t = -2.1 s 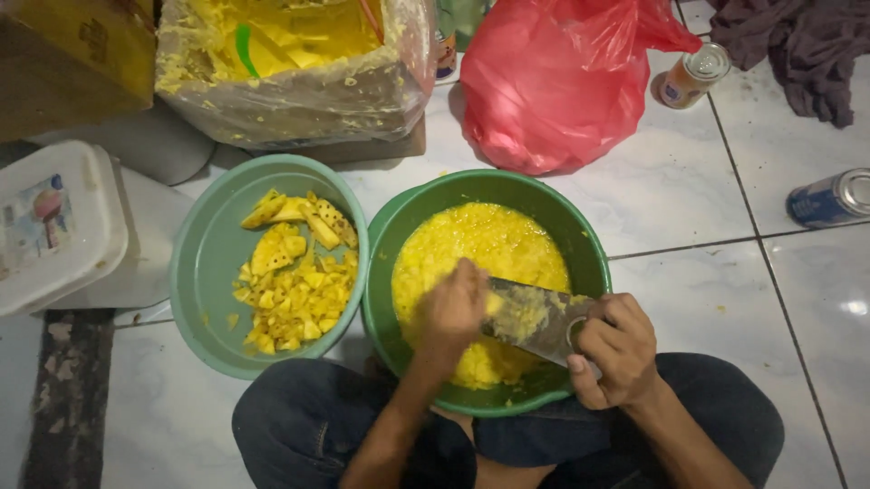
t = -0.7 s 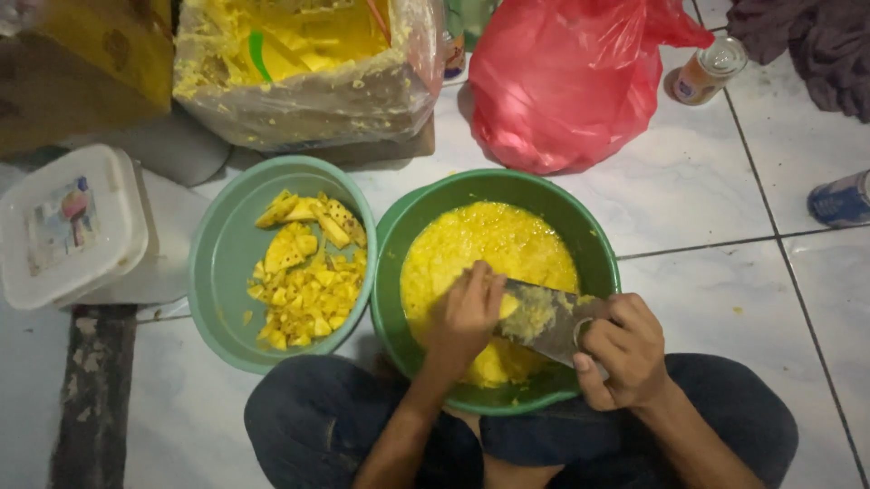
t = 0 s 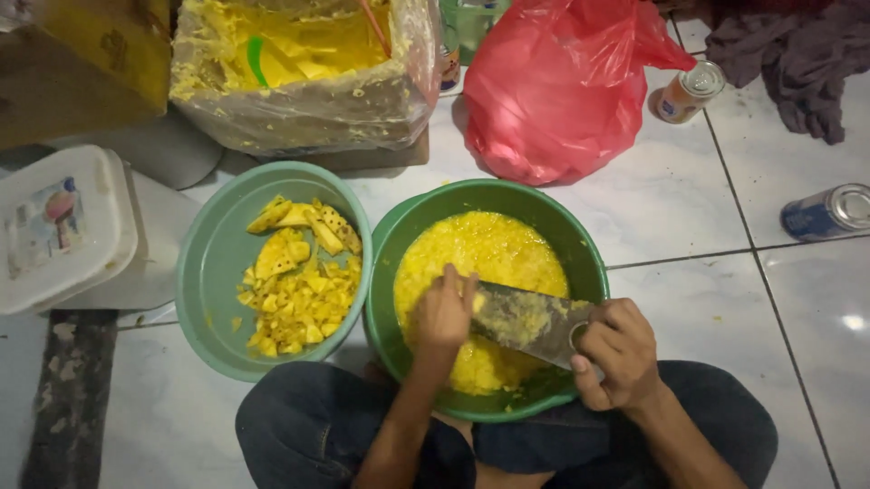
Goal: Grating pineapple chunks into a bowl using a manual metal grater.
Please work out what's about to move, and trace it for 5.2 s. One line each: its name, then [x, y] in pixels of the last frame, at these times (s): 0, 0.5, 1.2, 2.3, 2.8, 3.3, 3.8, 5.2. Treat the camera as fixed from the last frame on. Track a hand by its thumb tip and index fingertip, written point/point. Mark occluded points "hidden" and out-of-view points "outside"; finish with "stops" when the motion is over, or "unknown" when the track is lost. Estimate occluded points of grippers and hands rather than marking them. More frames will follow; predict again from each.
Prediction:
yellow pineapple chunk: [476, 302] [464, 296] [522, 319] [481, 306] [502, 307] [520, 322] [505, 316] [516, 313]
left hand: [472, 278]/[452, 279] [458, 272]/[440, 278] [524, 295]/[504, 290] [478, 278]/[462, 287] [500, 281]/[480, 280] [520, 290]/[504, 291] [504, 284]/[495, 295] [501, 284]/[495, 289]

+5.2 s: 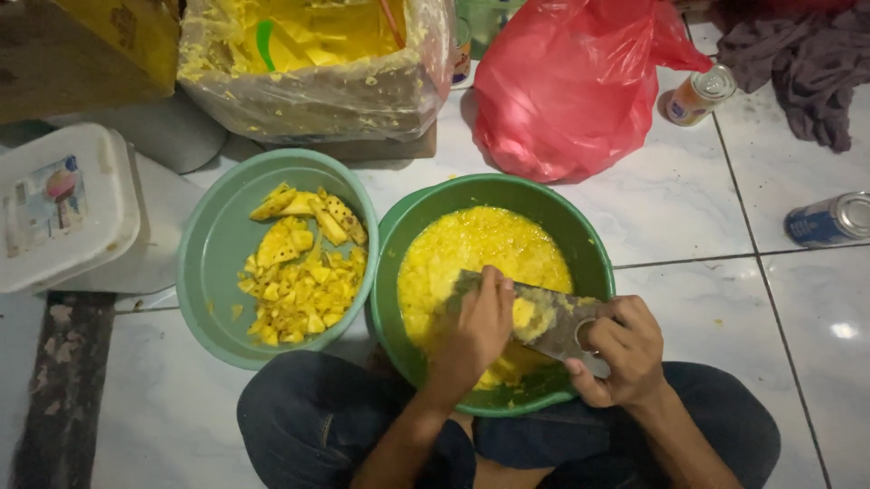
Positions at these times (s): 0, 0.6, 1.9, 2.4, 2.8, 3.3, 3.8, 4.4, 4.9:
yellow pineapple chunk: [521, 314] [528, 323] [482, 322] [471, 300] [459, 293] [462, 291] [485, 301] [512, 293] [522, 328]
left hand: [507, 284]/[500, 289] [518, 299]/[515, 286] [473, 297]/[473, 292] [462, 274]/[448, 279] [452, 270]/[438, 272] [457, 268]/[439, 273] [474, 276]/[462, 281] [506, 271]/[491, 266] [509, 301]/[496, 297]

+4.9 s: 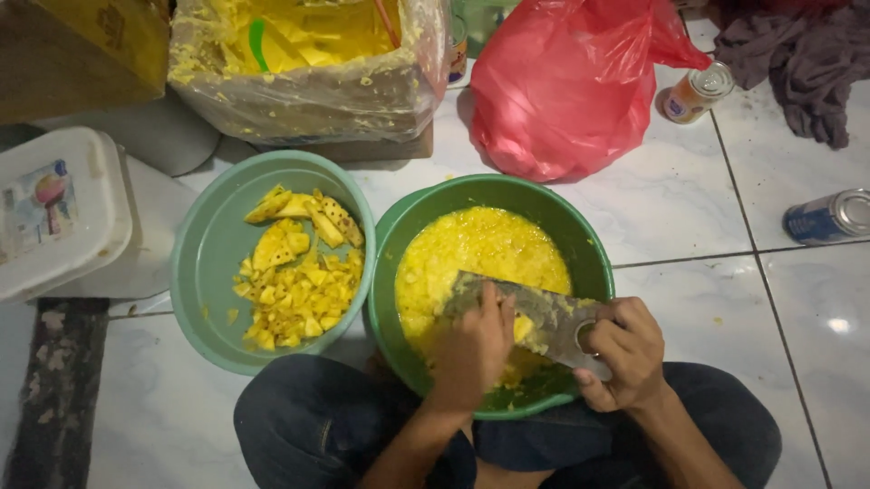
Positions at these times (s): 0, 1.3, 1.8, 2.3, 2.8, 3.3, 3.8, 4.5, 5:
flat metal grater: [536, 322] [538, 329] [536, 330] [532, 330] [529, 329] [532, 330] [536, 334] [539, 338] [529, 344]
yellow pineapple chunk: [521, 326] [517, 322] [500, 307] [475, 294] [468, 297] [506, 310] [495, 309] [485, 306] [501, 330]
left hand: [507, 299]/[494, 296] [508, 295]/[498, 298] [497, 286]/[478, 289] [468, 271]/[455, 275] [460, 273]/[445, 280] [500, 285]/[489, 289] [489, 285]/[477, 293] [483, 284]/[469, 288] [498, 308]/[484, 299]
right hand: [574, 369]/[583, 352] [571, 384]/[585, 367] [570, 383]/[583, 364] [569, 390]/[582, 365] [567, 393]/[575, 357] [566, 395]/[575, 361] [565, 399]/[579, 367] [571, 403]/[580, 368] [563, 412]/[577, 372]

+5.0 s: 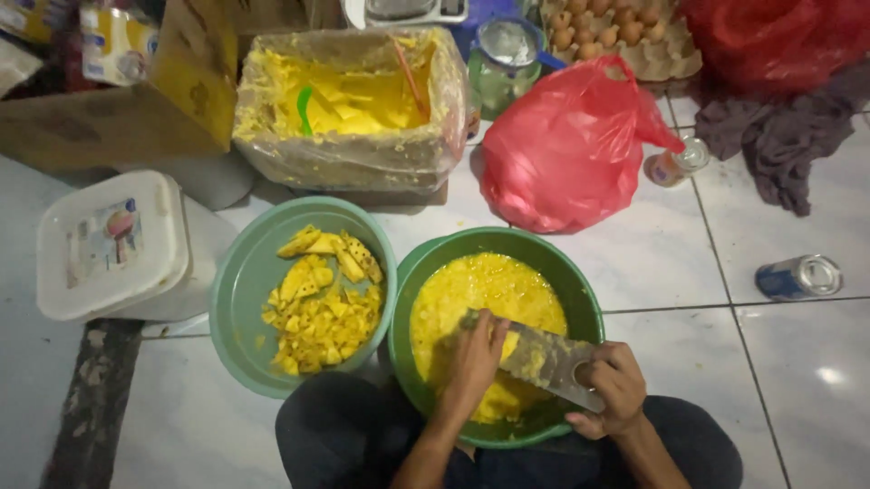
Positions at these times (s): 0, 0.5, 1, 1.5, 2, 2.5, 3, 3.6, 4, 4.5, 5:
flat metal grater: [536, 359] [535, 363] [536, 342] [541, 340] [539, 337] [542, 347] [542, 352] [549, 351] [547, 356] [545, 359] [551, 352]
yellow pineapple chunk: [507, 345] [498, 343] [515, 339] [521, 331] [546, 346] [485, 317] [497, 330] [528, 343] [494, 314] [494, 317] [550, 352]
left hand: [506, 326]/[492, 317] [493, 323]/[477, 310] [510, 316]/[500, 305] [516, 314]/[504, 308] [563, 345]/[548, 329] [482, 298]/[471, 299] [496, 312]/[484, 310] [533, 336]/[521, 332] [502, 308]/[486, 299] [497, 311]/[484, 298] [545, 326]/[533, 327]
right hand: [564, 415]/[575, 382] [567, 422]/[574, 385] [624, 363]/[601, 357] [624, 366]/[595, 371] [621, 386]/[596, 380] [563, 414]/[586, 386] [560, 409]/[583, 385] [563, 411]/[583, 389] [566, 419]/[586, 395] [567, 411]/[587, 393] [567, 403]/[589, 390]

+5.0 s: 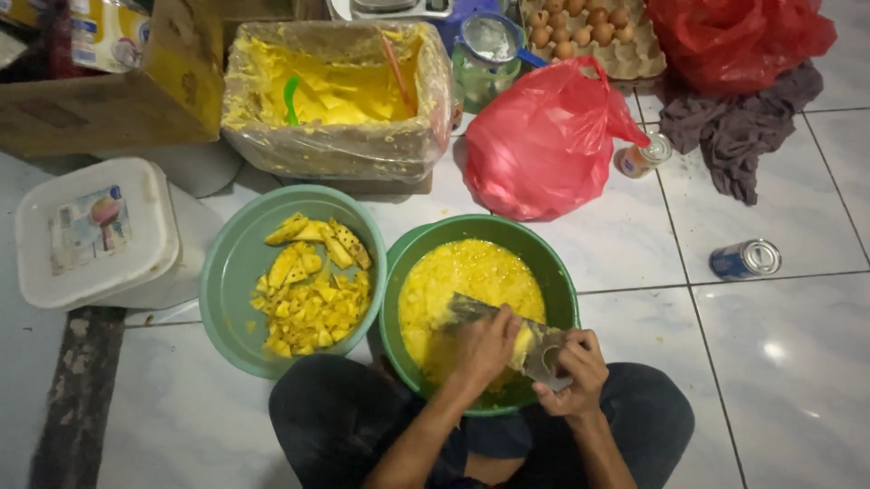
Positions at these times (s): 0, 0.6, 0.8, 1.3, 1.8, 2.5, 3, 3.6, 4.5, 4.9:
flat metal grater: [519, 338] [516, 342] [519, 340] [511, 337] [509, 335] [509, 330] [509, 333] [503, 333] stops
yellow pineapple chunk: [521, 342] [492, 322] [522, 337] [465, 307] [477, 315] [481, 331] [478, 315] [449, 307] [491, 321] [456, 301]
left hand: [516, 319]/[506, 320] [486, 307]/[484, 307] [515, 317]/[510, 318] [458, 290]/[454, 292] [472, 298]/[471, 296] [480, 326]/[479, 319] [471, 293]/[466, 302] [443, 294]/[432, 298] [486, 315]/[481, 311] [450, 284]/[440, 288]

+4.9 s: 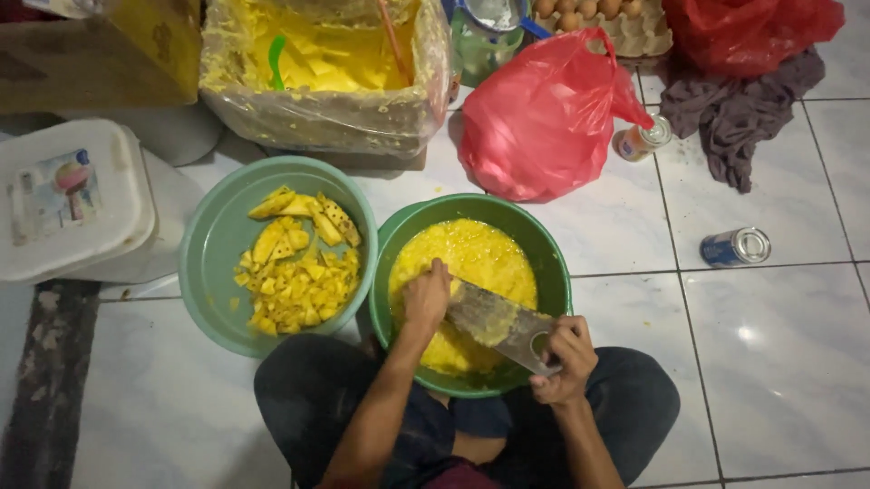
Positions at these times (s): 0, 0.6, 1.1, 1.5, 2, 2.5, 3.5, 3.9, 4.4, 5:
yellow pineapple chunk: [453, 288] [459, 291] [487, 305] [487, 306] [463, 293] [450, 284] [496, 311] [499, 308] [434, 290] [468, 300]
left hand: [447, 271]/[437, 275] [452, 283]/[444, 277] [480, 295]/[472, 282] [483, 294]/[472, 291] [458, 282]/[449, 278] [444, 268]/[430, 271] [494, 291]/[483, 284] [492, 302]/[490, 276] [430, 277]/[419, 270] [463, 278]/[452, 288]
right hand: [528, 373]/[543, 362] [533, 372]/[546, 362] [529, 373]/[544, 361] [524, 379]/[540, 360] [524, 378]/[542, 364] [523, 371]/[541, 362] [516, 388]/[541, 369] [523, 376]/[547, 364] [525, 375]/[547, 357] [521, 368]/[543, 351]

